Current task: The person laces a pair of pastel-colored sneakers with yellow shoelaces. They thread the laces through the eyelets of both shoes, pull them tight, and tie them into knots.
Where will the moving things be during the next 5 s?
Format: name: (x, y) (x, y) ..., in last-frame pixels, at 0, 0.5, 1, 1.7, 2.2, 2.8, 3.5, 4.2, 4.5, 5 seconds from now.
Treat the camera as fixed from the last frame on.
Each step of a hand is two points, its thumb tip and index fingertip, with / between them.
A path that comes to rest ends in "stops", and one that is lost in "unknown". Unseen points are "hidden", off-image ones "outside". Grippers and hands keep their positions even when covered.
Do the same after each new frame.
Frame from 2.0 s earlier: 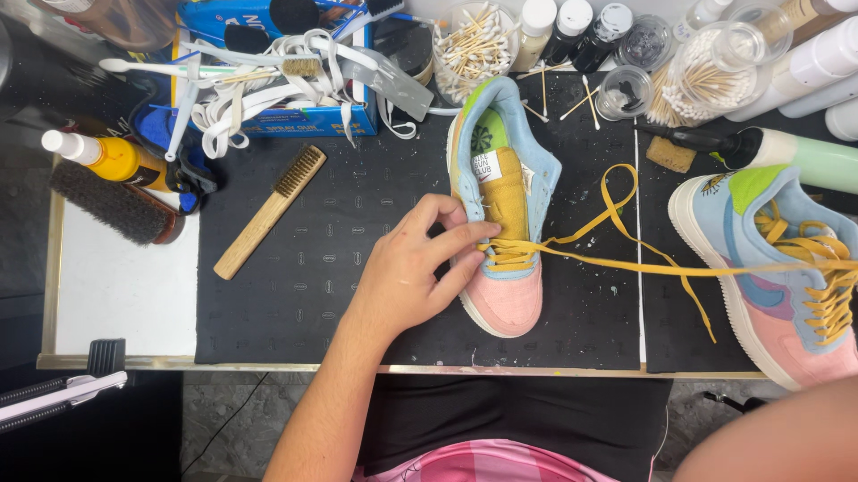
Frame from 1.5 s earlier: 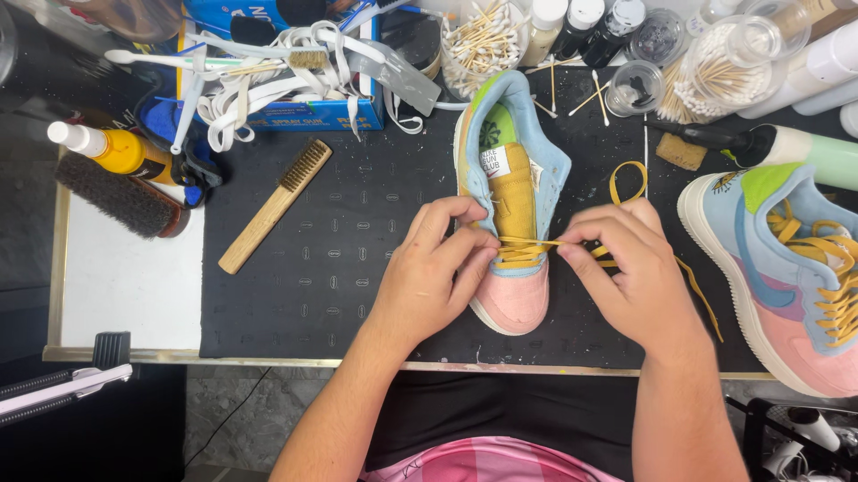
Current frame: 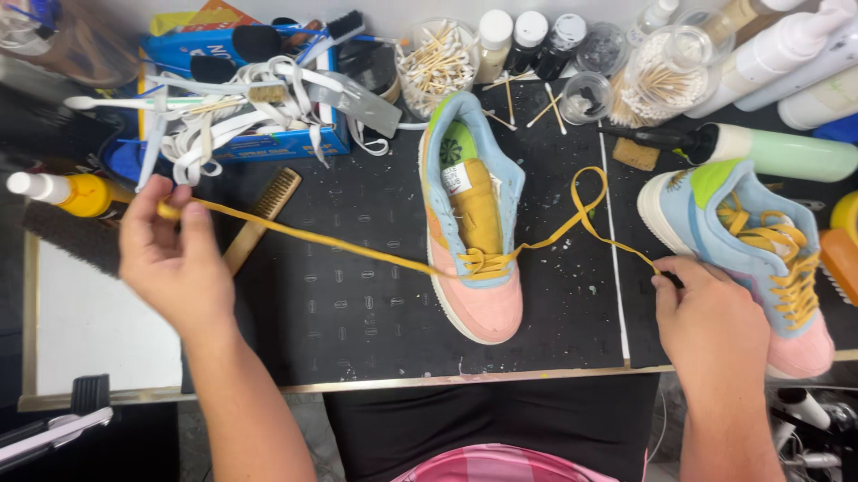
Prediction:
yellow shoelace: (483, 261) (487, 258) (491, 261) (507, 252) (508, 252) (478, 252) (479, 257) (482, 252) (483, 254) (482, 259)
left hand: (206, 201)/(173, 177) (488, 305)/(480, 282) (497, 304)/(502, 289) (490, 251)/(497, 229) (496, 245)/(492, 236) (69, 250)/(89, 275) (333, 244)/(325, 242) (470, 235)/(462, 222) (474, 250)/(466, 243) (458, 254)/(455, 253)
right hand: (657, 282)/(661, 267) (552, 281)/(554, 274) (548, 302)/(559, 273) (529, 247)/(532, 242) (518, 246)/(519, 224) (535, 245)/(506, 227) (512, 246)/(501, 231) (503, 241)/(502, 229) (474, 290)/(506, 269) (505, 314)/(512, 301)

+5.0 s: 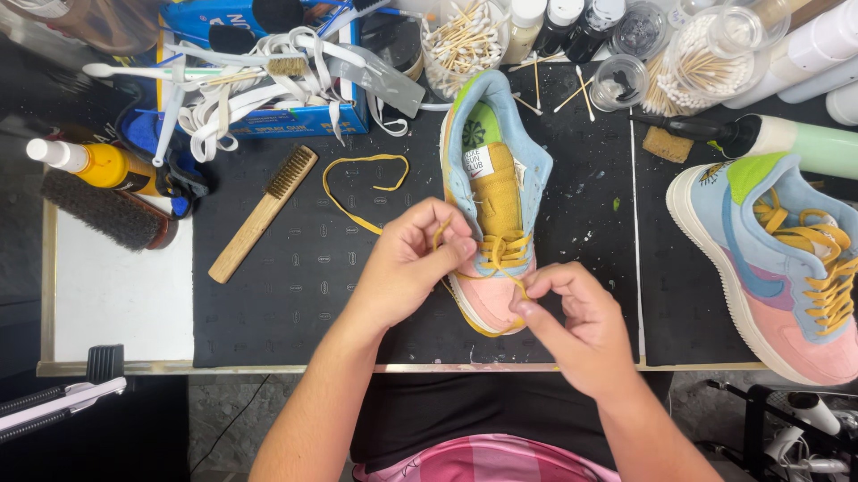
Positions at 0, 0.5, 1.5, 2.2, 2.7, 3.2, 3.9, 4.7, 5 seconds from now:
yellow shoelace: (499, 252) (496, 251) (497, 248) (496, 243) (494, 238) (508, 246) stops
left hand: (475, 245)/(471, 244) (432, 237)/(446, 246) (442, 272)/(436, 257) (351, 223)/(353, 209) (426, 218)/(425, 203) (482, 250)/(487, 234) (490, 243)/(487, 229) (492, 267)/(490, 210) (408, 218)/(405, 182)
right hand: (520, 309)/(528, 296) (532, 283)/(533, 271) (503, 228)/(500, 220) (523, 211)/(521, 202) unknown

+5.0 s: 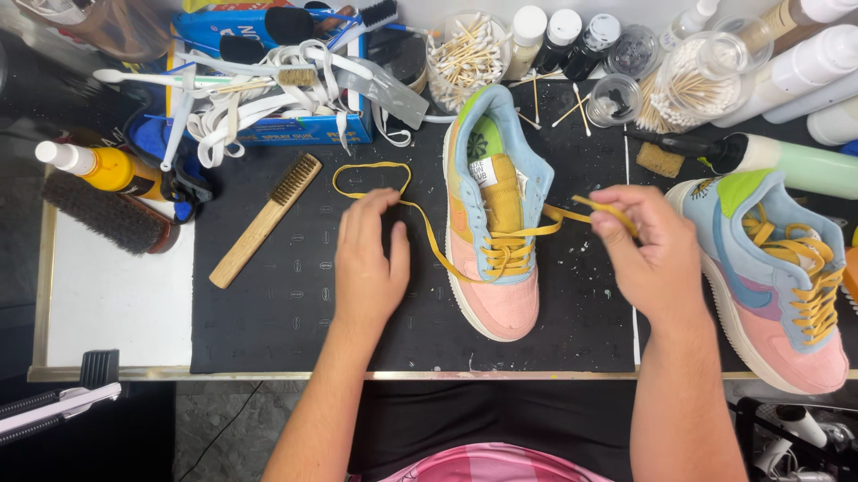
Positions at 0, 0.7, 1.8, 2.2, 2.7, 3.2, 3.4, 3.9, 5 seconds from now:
yellow shoelace: (505, 249) (397, 224) (515, 252) (518, 251) (501, 249) (495, 245) (496, 245) (492, 246) (503, 249)
left hand: (403, 226)/(400, 191) (399, 291)/(397, 281) (504, 255)/(507, 232) (507, 244)/(513, 222) (436, 173)/(433, 168) (90, 176)/(108, 179) (33, 208)/(59, 208) (286, 191)/(263, 174) (505, 207)/(489, 202)
right hand: (592, 218)/(596, 198) (438, 247)/(428, 215) (546, 248)/(542, 237) (528, 243)/(534, 234) (536, 258)/(542, 233) (582, 251)/(577, 221) (567, 252)/(566, 227) (528, 258)/(525, 246) (527, 236)/(541, 232)

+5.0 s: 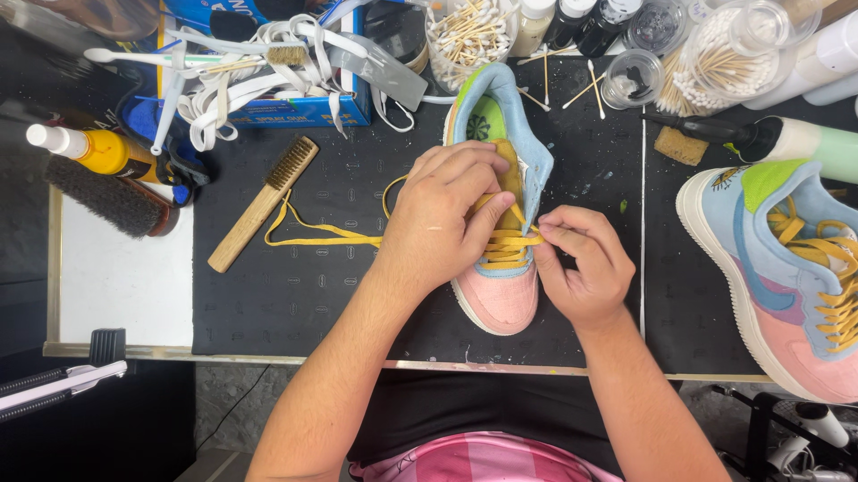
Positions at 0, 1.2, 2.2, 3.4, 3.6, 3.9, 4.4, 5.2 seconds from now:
pastel blue and pink sneaker: (500, 199) (496, 202) (489, 201) (482, 194) (479, 192) (484, 193) stops
yellow shoelace: (505, 245) (500, 240) (489, 233) (482, 232) (478, 232) (483, 234) (484, 240) (512, 243)
left hand: (509, 201)/(493, 194) (481, 154)/(470, 164) (320, 208)/(325, 223) (438, 234)/(435, 224) (450, 222)/(449, 207) (460, 226)/(456, 211) (470, 222)/(482, 175) (462, 203)/(482, 188)
right hand: (533, 231)/(547, 228) (528, 240)/(541, 224) (555, 244)/(564, 236) (490, 227)/(491, 207) (485, 223)/(484, 214) (494, 216)/(489, 203) (490, 223)/(486, 215) (850, 209)/(851, 209)

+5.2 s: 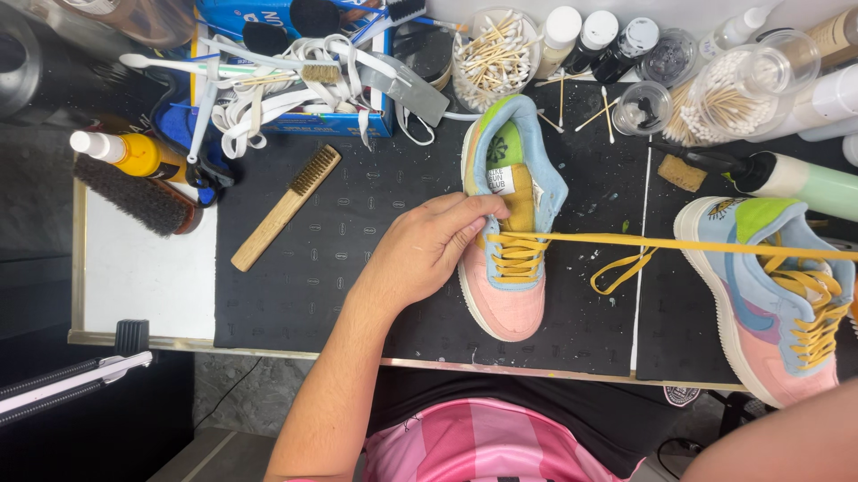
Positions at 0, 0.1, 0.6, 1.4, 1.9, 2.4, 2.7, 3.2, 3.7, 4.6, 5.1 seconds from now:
pastel blue and pink sneaker: (511, 218) (513, 219) (518, 210) (518, 210) (518, 210) (521, 207) (517, 208) (519, 208) (530, 205) (529, 210) (514, 216)
yellow shoelace: (520, 249) (523, 251) (560, 248) (524, 245) (528, 246) (556, 238) (551, 238) (550, 240) (570, 241) (495, 246) (545, 242)
left hand: (484, 223)/(504, 209) (487, 226)/(507, 211) (543, 279)/(549, 241) (187, 217)/(204, 201) (431, 237)/(417, 215) (531, 237)/(538, 220) (530, 239)/(535, 221) (531, 239)/(535, 222) (534, 233)/(538, 217) (6, 192)/(16, 187) (485, 223)/(485, 196)
right hand: (853, 240)/(854, 240) (829, 238)/(832, 237) (575, 263)/(581, 252) (629, 265)/(638, 250) (672, 263)/(680, 262) (571, 239)/(577, 234) (568, 232)/(595, 227) (557, 238)/(582, 242) (547, 234)/(565, 235) (566, 227)/(551, 213) (547, 256)/(549, 243)

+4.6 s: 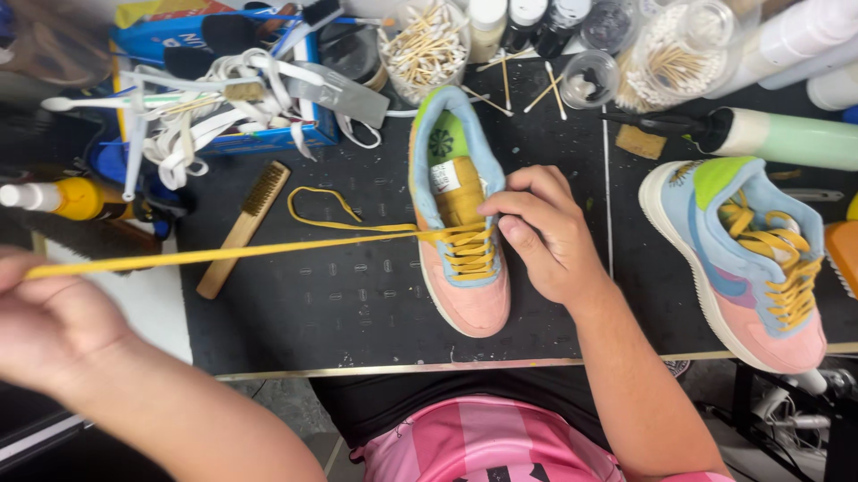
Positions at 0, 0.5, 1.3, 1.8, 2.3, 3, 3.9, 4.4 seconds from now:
pastel blue and pink sneaker: (459, 212) (450, 219) (455, 217) (458, 217) (465, 216) (454, 207) (454, 210) (440, 204)
yellow shoelace: (464, 244) (440, 254) (437, 248) (445, 241) (445, 241) (445, 241) (445, 241) (430, 225)
left hand: outside (415, 232)/(409, 206) (459, 195)/(439, 196) (474, 204)/(443, 184) (473, 180)/(451, 150) (474, 174)/(462, 194) (480, 173)/(463, 190) (418, 222)/(418, 168)
right hand: (501, 223)/(487, 209) (491, 253)/(487, 241) (490, 228)/(495, 227) (472, 282)/(496, 219) (471, 292)/(495, 199) (449, 293)/(508, 183) (445, 274)/(483, 192) (437, 257)/(427, 242)

